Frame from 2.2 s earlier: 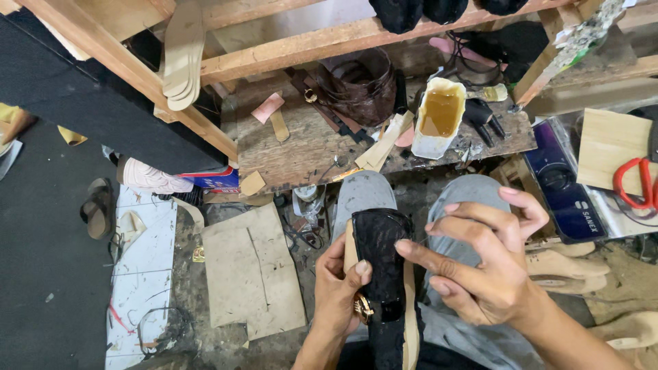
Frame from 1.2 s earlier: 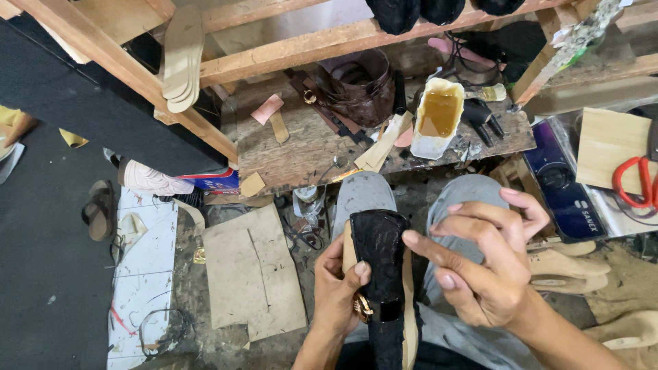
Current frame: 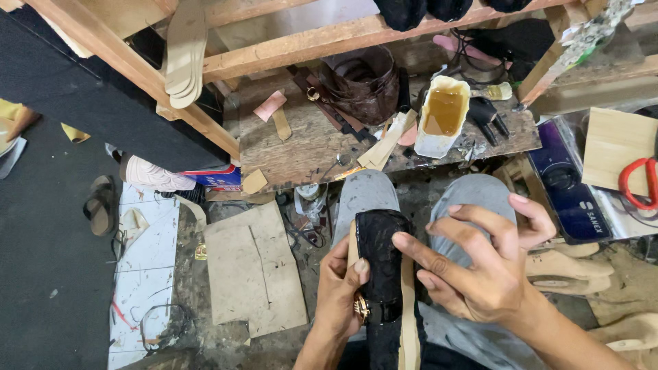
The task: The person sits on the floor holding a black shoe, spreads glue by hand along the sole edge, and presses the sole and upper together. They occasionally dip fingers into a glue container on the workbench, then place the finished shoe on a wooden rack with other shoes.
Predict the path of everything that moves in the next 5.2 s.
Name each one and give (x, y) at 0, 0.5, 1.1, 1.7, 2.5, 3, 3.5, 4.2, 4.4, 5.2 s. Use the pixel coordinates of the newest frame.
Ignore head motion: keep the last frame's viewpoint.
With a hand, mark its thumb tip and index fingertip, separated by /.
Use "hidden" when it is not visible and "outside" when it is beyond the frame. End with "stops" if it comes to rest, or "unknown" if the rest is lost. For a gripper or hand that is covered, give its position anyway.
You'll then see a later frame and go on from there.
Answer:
black shoe with gold buckle: (387, 293) (389, 294) (386, 292) (373, 292) (367, 298) (375, 294) (381, 277) (372, 259) (378, 259) (381, 275)
left hand: (365, 261)/(371, 230) (369, 262)/(373, 231) (362, 259)/(378, 230) (352, 247)/(384, 241) (344, 257)/(367, 227) (345, 272)/(376, 231) (340, 254)/(372, 240) (347, 242)/(350, 208) (351, 248)/(359, 209) (354, 267)/(357, 220)
right hand: (420, 269)/(409, 238) (422, 283)/(404, 242) (415, 297)/(399, 262) (442, 326)/(405, 283) (457, 298)/(437, 251) (412, 309)/(396, 264) (460, 138)/(466, 104) (451, 175)/(434, 174) (443, 261)/(406, 214) (421, 280)/(406, 230)

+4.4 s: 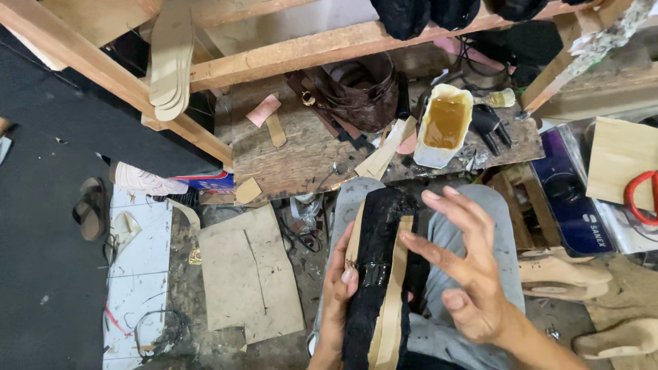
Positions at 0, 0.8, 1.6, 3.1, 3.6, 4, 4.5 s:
black shoe with gold buckle: (378, 282) (382, 300) (381, 304) (382, 303) (380, 300) (377, 302) (365, 298)
left hand: (351, 273)/(358, 225) (354, 295)/(356, 237) (353, 292)/(359, 236) (362, 310)/(356, 238) (356, 305)/(354, 239) (354, 311)/(352, 239) (327, 289)/(367, 242)
right hand: (449, 294)/(409, 237) (425, 314)/(409, 256) (420, 318)/(402, 280) (438, 289)/(425, 255) (442, 291)/(428, 256) (428, 299)/(411, 268) (440, 358)/(422, 312)

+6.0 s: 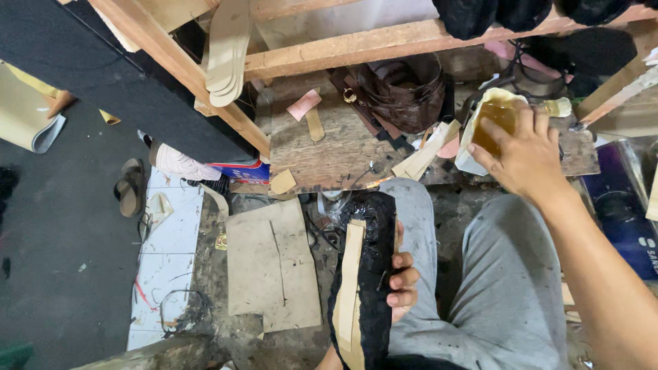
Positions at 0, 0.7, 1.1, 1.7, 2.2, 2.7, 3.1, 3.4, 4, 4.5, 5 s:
black shoe with gold buckle: (363, 282) (406, 289) (433, 299) (434, 308) (428, 304) (426, 302) (425, 302) (423, 303) (421, 308) (409, 267) (380, 229)
left hand: (368, 246)/(397, 226) (373, 266)/(393, 225) (413, 286)/(405, 223) (411, 290)/(403, 227) (402, 278)/(401, 222) (400, 273)/(400, 222) (396, 272)/(400, 225) (399, 274)/(396, 225) (391, 278)/(409, 228) (363, 237)/(389, 225) (355, 234)/(333, 215)
right hand: (464, 146)/(481, 125) (530, 225)/(506, 206) (537, 365)/(462, 274) (492, 340)/(461, 275) (482, 352)/(455, 290) (467, 354)/(444, 300) (461, 356)/(441, 306) outside/(433, 325) outside/(447, 331) (591, 253)/(560, 225) (473, 155)/(491, 120)

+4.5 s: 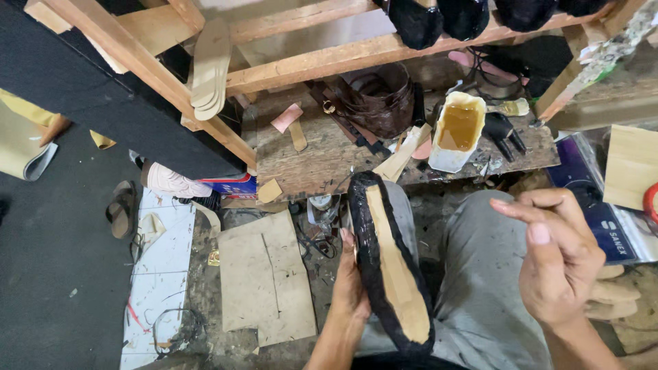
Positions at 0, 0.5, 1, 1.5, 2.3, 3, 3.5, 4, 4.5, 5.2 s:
black shoe with gold buckle: (390, 263) (360, 228) (386, 241) (402, 245) (398, 249) (405, 265) (404, 282) (409, 292) (409, 295) (407, 306)
left hand: (345, 237)/(370, 225) (337, 234)/(316, 217) (391, 272)/(374, 236) (403, 274)/(396, 254) (405, 283)/(398, 256) (402, 283)/(398, 249) (414, 305)/(398, 250) (421, 320)/(405, 253) (415, 320)/(401, 257) (382, 264)/(379, 230)
right hand: (534, 228)/(509, 207) (438, 153)/(452, 120) (477, 215)/(448, 208) (496, 333)/(428, 276) (474, 326)/(424, 277) (464, 329)/(427, 282) (462, 327)/(427, 276) (468, 327)/(430, 277) (454, 317)/(426, 278) (435, 277)/(417, 238)

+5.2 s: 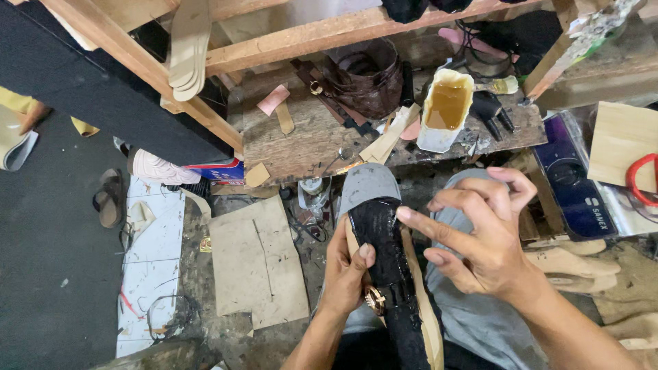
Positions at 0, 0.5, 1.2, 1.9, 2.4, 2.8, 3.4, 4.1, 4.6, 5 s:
black shoe with gold buckle: (395, 285) (391, 279) (371, 247) (388, 260) (388, 259) (389, 256) (389, 256) (387, 252) stops
left hand: (370, 244)/(368, 211) (345, 226)/(384, 220) (340, 228)/(357, 198) (357, 245)/(359, 201) (352, 241)/(362, 200) (354, 239)/(362, 197) (356, 235)/(359, 197) (347, 230)/(355, 196) (354, 229)/(358, 200) (353, 230)/(356, 201)
right hand: (421, 254)/(403, 216) (514, 153)/(453, 155) (449, 154)/(438, 162) (414, 272)/(403, 221) (414, 282)/(399, 237) (417, 292)/(397, 245) (414, 305)/(395, 258) (411, 319)/(387, 275) (406, 326)/(386, 287) (405, 334)/(384, 293)

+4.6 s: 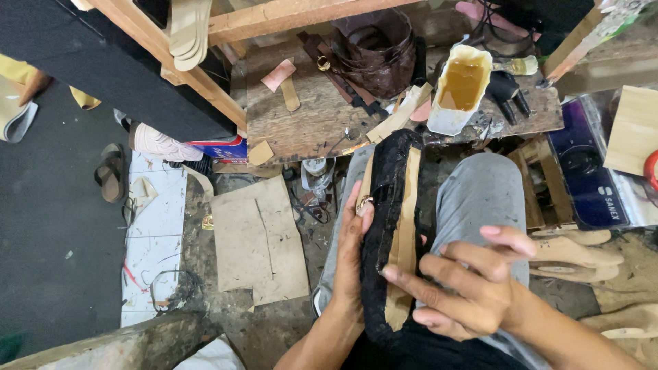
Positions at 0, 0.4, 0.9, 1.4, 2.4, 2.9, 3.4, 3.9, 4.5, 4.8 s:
black shoe with gold buckle: (393, 234) (392, 235) (391, 235) (389, 238) (388, 234) (369, 237) (388, 222) (394, 218) (392, 222) (394, 224)
left hand: (361, 211)/(365, 182) (360, 212)/(363, 183) (355, 217)/(360, 184) (358, 214)/(360, 185) (353, 214)/(358, 184) (337, 220)/(367, 210) (356, 215)/(367, 178) (361, 208)/(369, 172) (366, 207)/(374, 177) (369, 205)/(377, 176)
right hand: (411, 310)/(393, 270) (410, 317)/(390, 277) (409, 298)/(388, 265) (410, 278)/(389, 248) (413, 268)/(395, 243) (426, 107)/(442, 80) (440, 222)/(413, 194) (408, 307)/(393, 238) (413, 299)/(389, 254) (414, 299)/(392, 257)

